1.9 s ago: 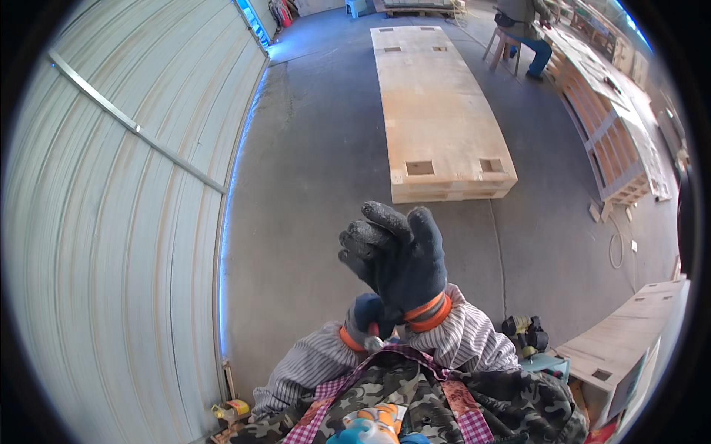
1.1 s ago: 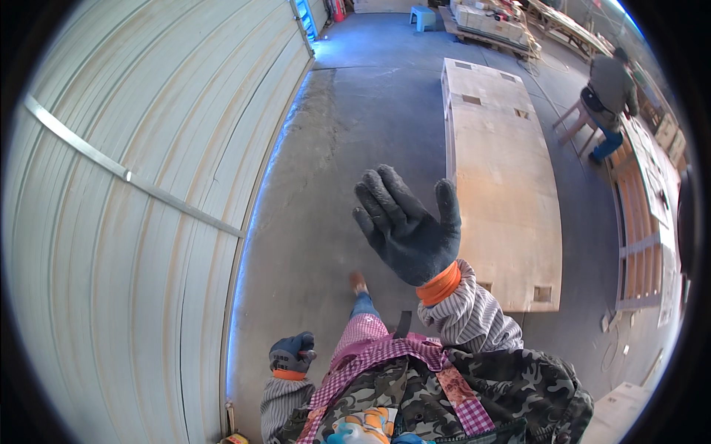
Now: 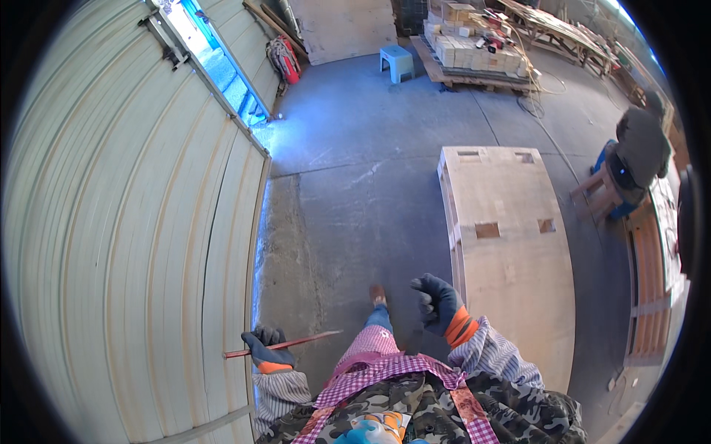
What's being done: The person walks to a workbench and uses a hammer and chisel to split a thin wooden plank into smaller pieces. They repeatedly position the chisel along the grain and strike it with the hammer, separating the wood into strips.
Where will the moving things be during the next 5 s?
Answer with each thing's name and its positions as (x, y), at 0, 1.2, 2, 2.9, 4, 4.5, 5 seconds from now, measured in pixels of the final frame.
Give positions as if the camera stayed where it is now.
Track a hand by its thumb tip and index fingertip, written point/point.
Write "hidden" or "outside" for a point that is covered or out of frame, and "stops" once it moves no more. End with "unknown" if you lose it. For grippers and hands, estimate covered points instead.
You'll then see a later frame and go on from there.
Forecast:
red metal chisel: (280, 345) (344, 66) (456, 27) (536, 30) (552, 28) (547, 21) (536, 13)
left hand: (238, 330)/(257, 326) (337, 54)/(340, 63) (458, 24)/(456, 28) (536, 28)/(537, 32) (550, 23)/(551, 28) (543, 17)/(545, 21) (532, 10)/(534, 13)
right hand: (430, 273)/(420, 279) (465, 92)/(464, 96) (511, 147)/(506, 151) (568, 123)/(566, 124) (590, 107)/(588, 106) (579, 57)/(579, 58) (556, 37)/(556, 38)

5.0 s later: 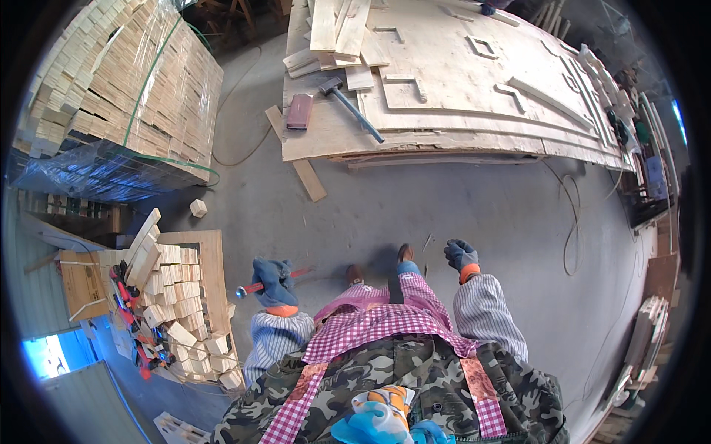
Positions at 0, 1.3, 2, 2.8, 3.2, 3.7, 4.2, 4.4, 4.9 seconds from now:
red metal chisel: (273, 282) (302, 128) (564, 76) (592, 74) (599, 84) (597, 91) (590, 94) stops
hammer with blue handle: (349, 105) (467, 64) (612, 251) (610, 167) (607, 153) (598, 131) (585, 129) stops
long thin plywood plank: (552, 102) (552, 102) (552, 102) (552, 102) (552, 102) (552, 102) (554, 112) (552, 113) (545, 118)
left hand: (259, 263)/(275, 271) (272, 108)/(290, 123) (562, 60)/(561, 72) (591, 76)/(592, 66) (599, 79)/(598, 87) (600, 90)/(597, 98) (588, 85)/(589, 96) (589, 87)/(589, 99) (585, 92)/(587, 103)
right hand: (448, 243)/(448, 240) (491, 114)/(484, 116) (611, 242)/(607, 239) (605, 164)/(601, 165) (604, 150)/(600, 152) (593, 126)/(593, 130) (580, 123)/(580, 127) (579, 123)/(578, 127) (576, 125)/(574, 129)

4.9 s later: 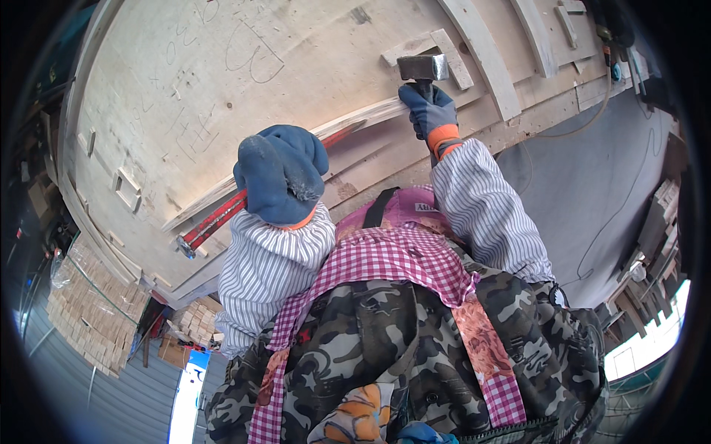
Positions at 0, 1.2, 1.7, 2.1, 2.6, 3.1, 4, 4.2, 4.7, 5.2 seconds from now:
red metal chisel: (272, 181) (349, 84) (354, 70) (360, 74) (389, 86) (389, 92) (376, 110) (368, 121) (301, 174) (318, 154)
hammer with blue handle: (425, 100) (494, 346) (373, 428) (365, 435) (423, 177) (374, 276) (406, 138) (407, 77) (369, 59) (369, 59)
long thin plywood plank: (291, 148) (253, 164) (253, 164) (253, 164) (253, 164) (253, 164) (253, 164) (251, 175) (266, 168) (264, 177)
left hand: (245, 150)/(293, 187) (349, 89)/(360, 113) (351, 82)/(356, 102) (356, 85)/(357, 106) (377, 97)/(379, 118) (372, 105)/(374, 113) (369, 130)/(358, 118) (284, 164)/(256, 141) (264, 171)/(250, 155) (271, 179)/(257, 158)
right hand: (402, 89)/(404, 94) (482, 351)/(458, 292) (366, 404)/(340, 342) (370, 404)/(347, 345) (446, 204)/(441, 177) (385, 301)/(397, 238) (397, 135)/(406, 138) (392, 77)/(403, 77) (299, 142)/(320, 132) (353, 165)/(338, 149)

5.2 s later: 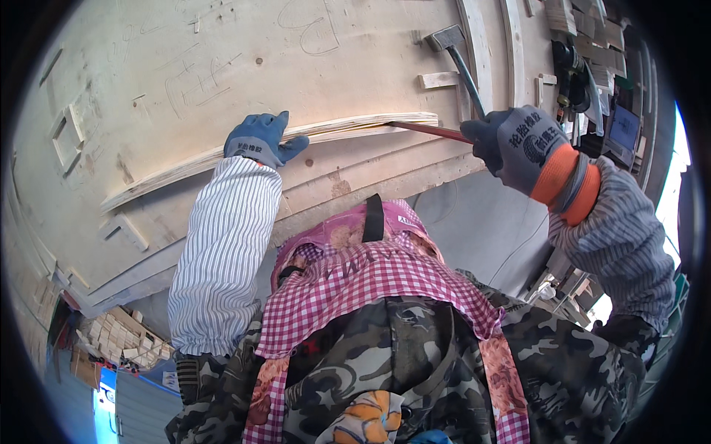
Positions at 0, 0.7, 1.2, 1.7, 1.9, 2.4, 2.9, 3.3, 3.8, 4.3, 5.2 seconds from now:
red metal chisel: (447, 133) (444, 130) (434, 125) (453, 158) (440, 169) (445, 122) (447, 68) (474, 155) (456, 196) (469, 144) (487, 178)
left hand: (303, 146)/(280, 117) (283, 160)/(273, 129) (280, 159)/(268, 129) (282, 154)/(272, 123) (281, 152)/(272, 120) (290, 149)/(269, 120) (299, 153)/(278, 126) (290, 157)/(272, 127) (382, 138)/(365, 107) (371, 149)/(356, 113) (357, 147)/(352, 112)
right hand: (494, 154)/(480, 137) (503, 137)/(494, 129) (488, 124)/(492, 119) (507, 193)/(521, 178) (480, 196)/(487, 172) (252, 94)/(255, 85) outside (562, 181)/(519, 187) (498, 256)/(489, 258) (559, 149)/(559, 144) (581, 233)/(553, 237)

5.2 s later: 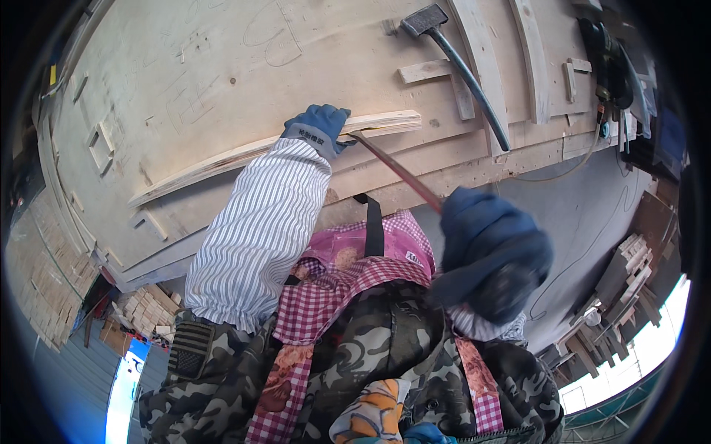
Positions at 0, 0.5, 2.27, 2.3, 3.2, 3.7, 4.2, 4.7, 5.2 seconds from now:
red metal chisel: (416, 184) (574, 261) (470, 142) (469, 150) (484, 182) (508, 138) (510, 142) (506, 148) (482, 136)
left hand: (344, 147)/(341, 113) (350, 139)/(341, 108) (351, 139)/(342, 110) (351, 139)/(343, 110) (350, 140)/(340, 112) (349, 139)/(340, 104) (361, 135)/(358, 111) (363, 137)/(361, 112) (361, 138)/(364, 113)

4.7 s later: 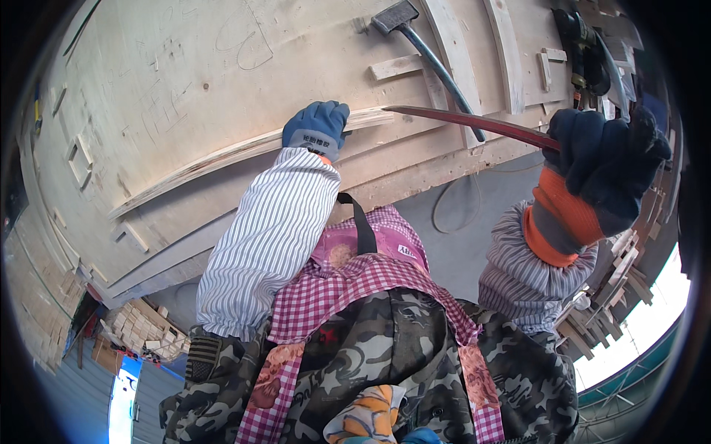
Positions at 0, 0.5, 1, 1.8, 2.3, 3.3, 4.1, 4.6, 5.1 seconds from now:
red metal chisel: (487, 123) (462, 115) (427, 65) (447, 122) (498, 150) (440, 118) (409, 117) (394, 114) (401, 113)
long thin plywood plank: (249, 148) (248, 148) (249, 149) (247, 170) (240, 145) (231, 161) (229, 164) stops
left hand: (342, 135)/(339, 111) (340, 136)/(342, 112) (342, 133)/(342, 116) (371, 127)/(359, 84) (290, 136)/(272, 101) (293, 142)/(284, 118) (295, 142)/(285, 119) stops
right hand: (634, 192)/(639, 157) (592, 111)/(600, 63) unknown

